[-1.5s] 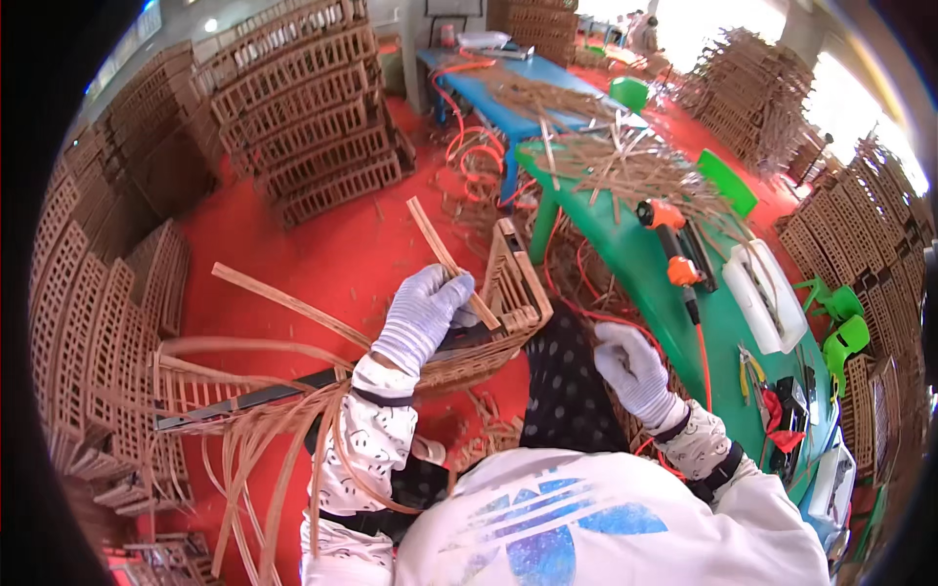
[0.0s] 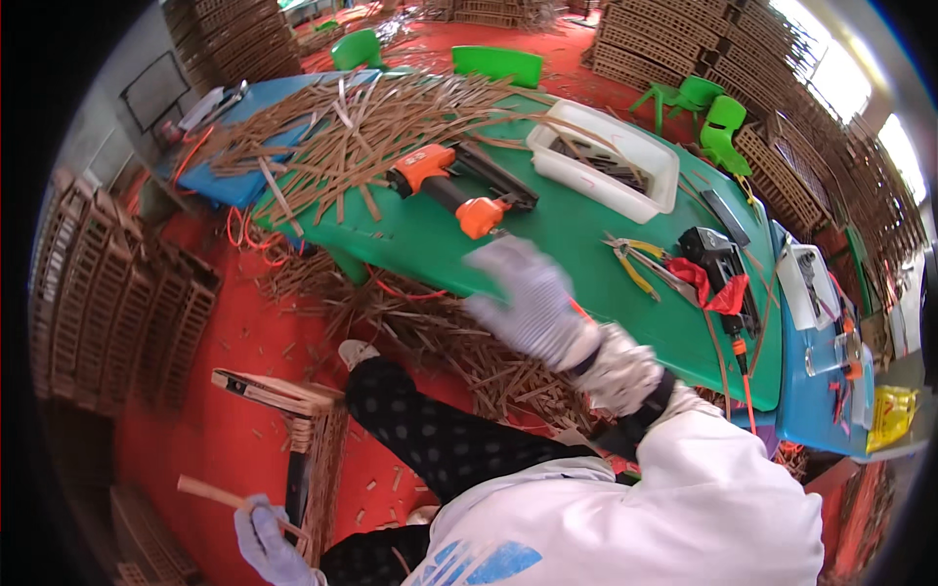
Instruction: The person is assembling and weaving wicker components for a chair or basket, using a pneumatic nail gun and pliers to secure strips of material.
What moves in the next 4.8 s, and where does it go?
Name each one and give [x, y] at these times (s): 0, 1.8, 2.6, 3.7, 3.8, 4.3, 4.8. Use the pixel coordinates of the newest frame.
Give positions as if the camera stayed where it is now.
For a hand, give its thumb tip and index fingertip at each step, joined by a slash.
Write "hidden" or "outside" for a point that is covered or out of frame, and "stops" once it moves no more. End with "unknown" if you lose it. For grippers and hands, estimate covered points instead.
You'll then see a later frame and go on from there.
woven wicker basket with black metal frame: [305, 461] [305, 461] hidden [247, 460] [263, 464] [300, 563] [300, 563]
short wicker strip: [242, 505] [246, 440] hidden hidden [159, 450] [312, 446] [306, 440]
short wicker strip: hidden hidden hidden hidden [450, 351] [324, 437] [313, 434]
left hand: [254, 509]/[264, 501] [289, 473]/[285, 462] unknown
right hand: [480, 298]/[481, 263] [497, 326]/[518, 286] [557, 405]/[556, 402] [492, 346]/[490, 349] [450, 343]/[446, 346] [322, 446]/[329, 438] [365, 390]/[367, 380]

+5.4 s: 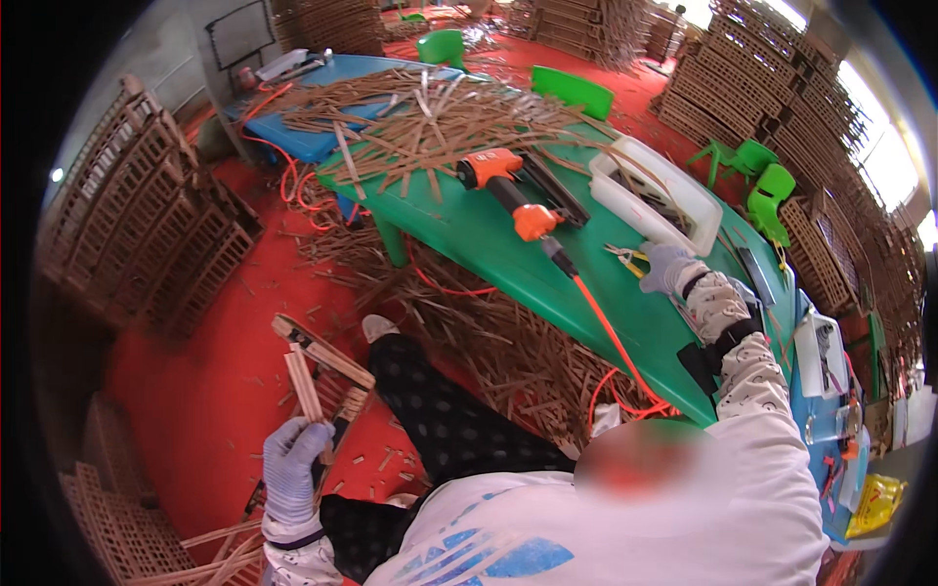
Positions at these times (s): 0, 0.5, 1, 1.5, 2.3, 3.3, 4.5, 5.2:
woven wicker basket with black metal frame: [315, 432] [315, 432] [315, 432] [315, 432] [315, 432] [333, 491] [330, 497] [320, 514]
orange pneumatic nail gun: [516, 190] [516, 190] [516, 190] [516, 190] [516, 190] [511, 179] [460, 304] [393, 437]
yellow-handled pliers: [633, 259] [461, 395] [460, 419] [630, 269] [528, 376] hidden hidden hidden
short wicker strip: [300, 390] [366, 409] [388, 433] [283, 430] [332, 483] [397, 505] [425, 497] [427, 495]
short wicker strip: [309, 384] [377, 401] [395, 429] [285, 422] [363, 497] [409, 486] [426, 476] [417, 479]
left hand: [319, 426]/[328, 433] [374, 460]/[375, 462] [390, 480]/[378, 474] [287, 447]/[294, 441] [339, 501]/[337, 491] [404, 513]/[393, 496] [417, 496]/[406, 491] [419, 495]/[410, 491]
right hand: [647, 288]/[646, 251] [500, 426]/[449, 368] [492, 439]/[448, 392] [623, 284]/[634, 252] [370, 466]/[363, 462] [534, 210]/[543, 179] [509, 311]/[502, 311] [446, 446]/[427, 428]

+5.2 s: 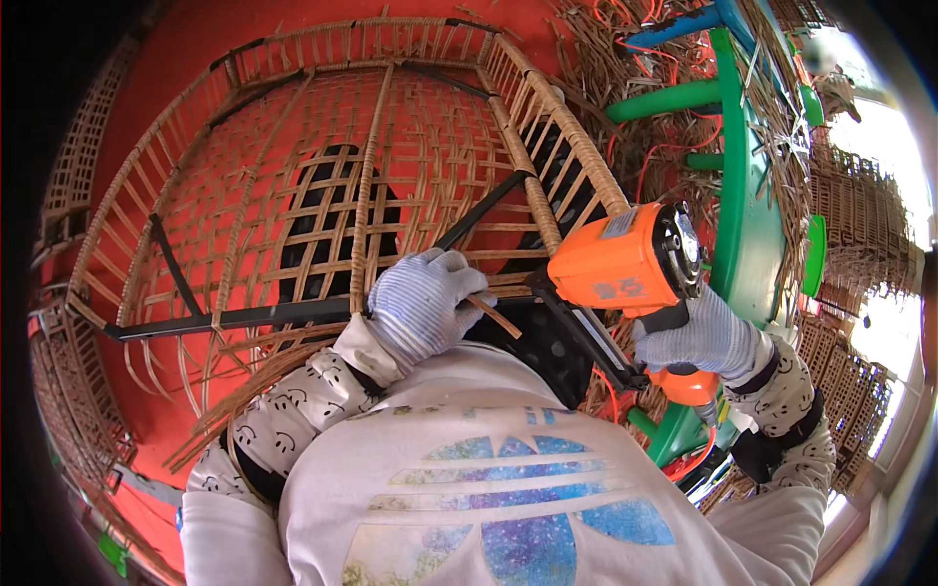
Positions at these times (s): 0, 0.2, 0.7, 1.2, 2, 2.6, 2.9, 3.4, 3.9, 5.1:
woven wicker basket with black metal frame: [337, 190] [335, 192] [336, 190] [335, 198] [266, 172] [260, 186] [253, 197] [235, 213] [263, 201] [276, 164]
orange pneumatic nail gun: [633, 290] [631, 284] [623, 280] [609, 269] [706, 266] [630, 280] [488, 266] [286, 300] [263, 289] [188, 321]
short wicker strip: [492, 314] [494, 316] [498, 320] [512, 314] hidden hidden hidden hidden hidden hidden
left hand: [485, 305]/[478, 288] [486, 305]/[479, 287] [484, 305]/[476, 290] [494, 320]/[486, 293] [400, 194]/[410, 169] [237, 305]/[240, 295] [206, 379]/[210, 369] [193, 349]/[201, 336] [220, 330]/[227, 313] [220, 330]/[231, 310]
right hand: [646, 351]/[628, 304] [648, 349]/[628, 303] [645, 339]/[615, 291] [643, 330]/[609, 289] [706, 329]/[708, 322] [642, 370]/[648, 345] [542, 355]/[523, 264] [370, 384]/[354, 329] [336, 357]/[325, 309] [249, 367]/[246, 316]

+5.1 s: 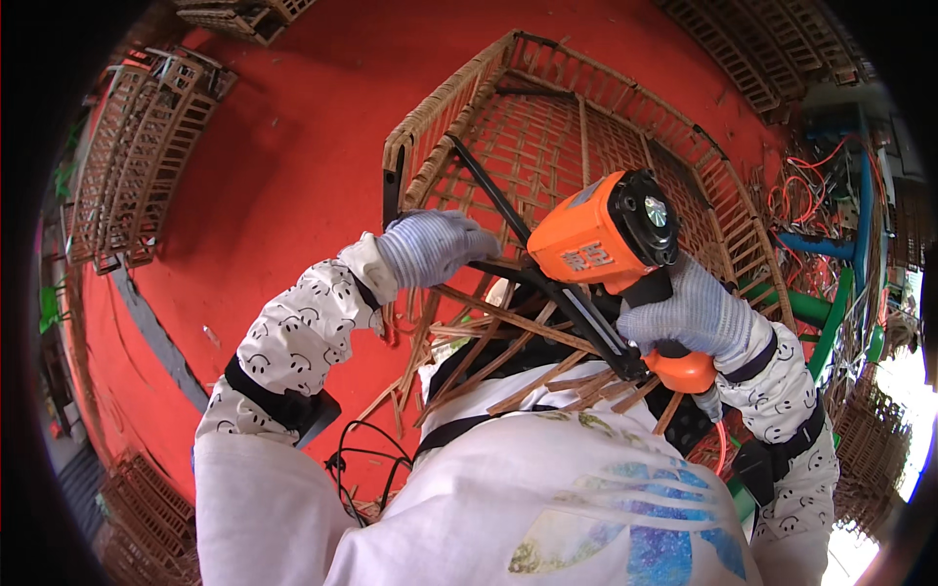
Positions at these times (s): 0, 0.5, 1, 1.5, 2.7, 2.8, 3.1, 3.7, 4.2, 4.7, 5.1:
woven wicker basket with black metal frame: [572, 176] [569, 171] [565, 163] [558, 166] [618, 202] [618, 202] [618, 202] [618, 202] [623, 184] [583, 105] [684, 180]
orange pneumatic nail gun: [616, 264] [601, 255] [587, 240] [577, 235] [824, 510] [811, 521] [762, 490] [782, 445] stops
metal knife with red cord: [391, 325] [391, 325] [391, 325] [391, 325] [401, 301] [395, 293] [352, 273] [767, 214] [747, 467] [717, 505] [717, 505]
left hand: [467, 254]/[491, 250] [483, 262]/[493, 252] [491, 273]/[497, 260] [488, 275]/[495, 264] [408, 344]/[408, 340] [404, 338]/[402, 331] [353, 272]/[351, 261] [713, 235]/[707, 256] [730, 314]/[734, 285] [678, 261]/[675, 238] [768, 250]/[768, 235]
right hand: [629, 330]/[614, 291] [620, 318]/[610, 294] [621, 294]/[617, 276] [610, 289]/[610, 271] [812, 514]/[810, 518] [793, 528]/[793, 531] [760, 485]/[763, 487] [786, 388]/[815, 391] [738, 488]/[737, 492] [734, 419]/[763, 412] [762, 341]/[775, 330]

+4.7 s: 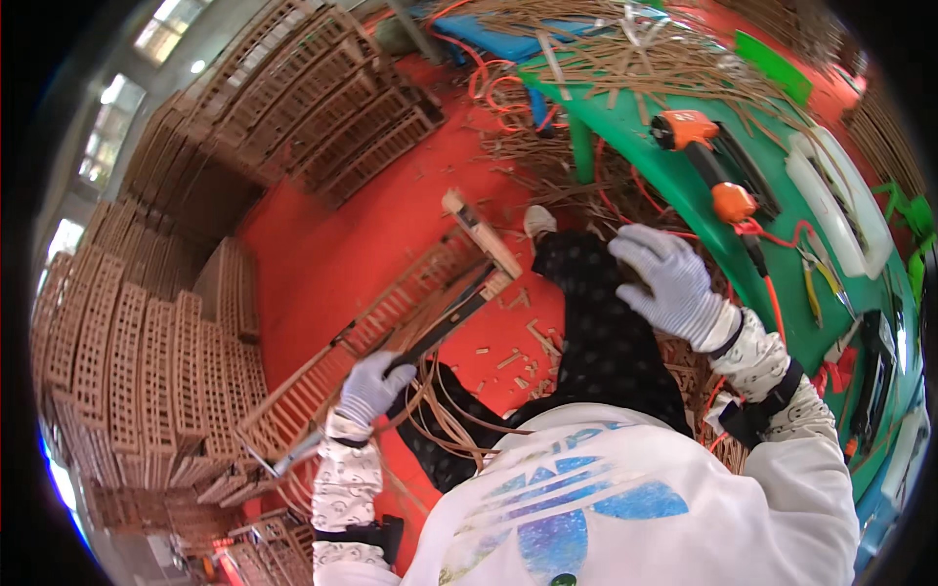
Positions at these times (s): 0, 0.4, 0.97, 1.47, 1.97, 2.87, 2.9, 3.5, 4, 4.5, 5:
woven wicker basket with black metal frame: [374, 344] [430, 282] [418, 299] [420, 302] [419, 285] [433, 305] [436, 304] [417, 323] [423, 339] [530, 290] [512, 203]
long wicker strip: hidden hidden [344, 282] [353, 195] [592, 110] [429, 183] [435, 181] [448, 114] [364, 152] [407, 194] [381, 198]
left hand: [411, 370]/[406, 359] [348, 338]/[357, 316] [320, 352]/[325, 329] [340, 499]/[348, 451] [410, 295]/[390, 240] [467, 220]/[426, 221] [470, 215]/[427, 216] [505, 255]/[448, 241] [514, 280]/[460, 271] [487, 311]/[475, 259] [495, 290]/[489, 266]
right hand: [631, 291]/[619, 247] [400, 357]/[390, 342] [400, 295]/[409, 281] [405, 245]/[415, 240] [533, 168]/[522, 180] [413, 86]/[416, 116] [415, 82]/[417, 111] [480, 106]/[503, 158] [412, 136]/[443, 196] [423, 216]/[441, 231] [407, 213]/[426, 209]

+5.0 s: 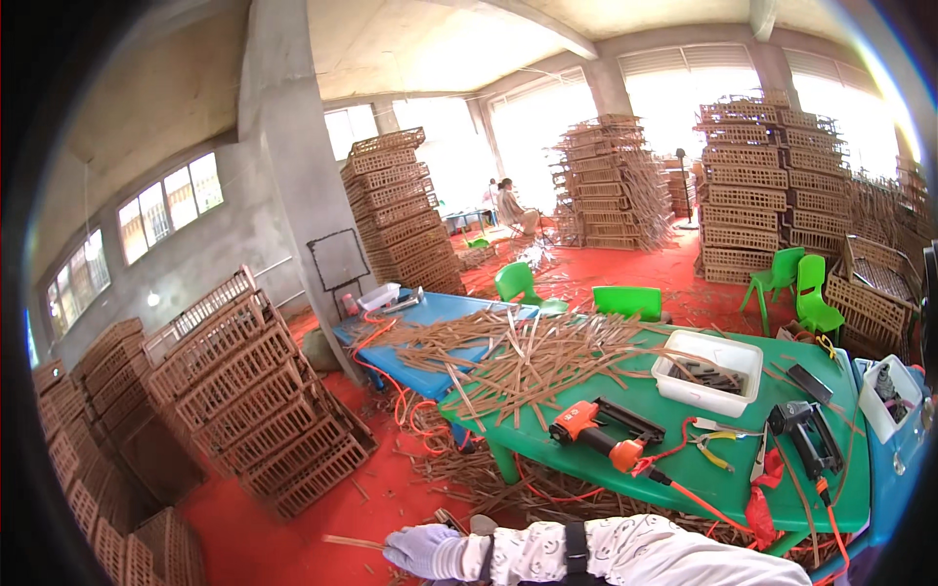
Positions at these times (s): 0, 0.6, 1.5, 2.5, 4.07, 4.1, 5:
woven wicker basket with black metal frame: [454, 527] [451, 534] outside outside outside outside outside
left hand: outside/[463, 579] outside/[456, 584] [413, 578]/[410, 568] outside [440, 569]/[419, 572] [435, 567]/[416, 570] outside
right hand: [388, 554]/[399, 549] outside/[448, 581] [460, 571]/[456, 557] [472, 581]/[444, 559] outside/[455, 572] outside/[453, 575] [456, 585]/[445, 571]

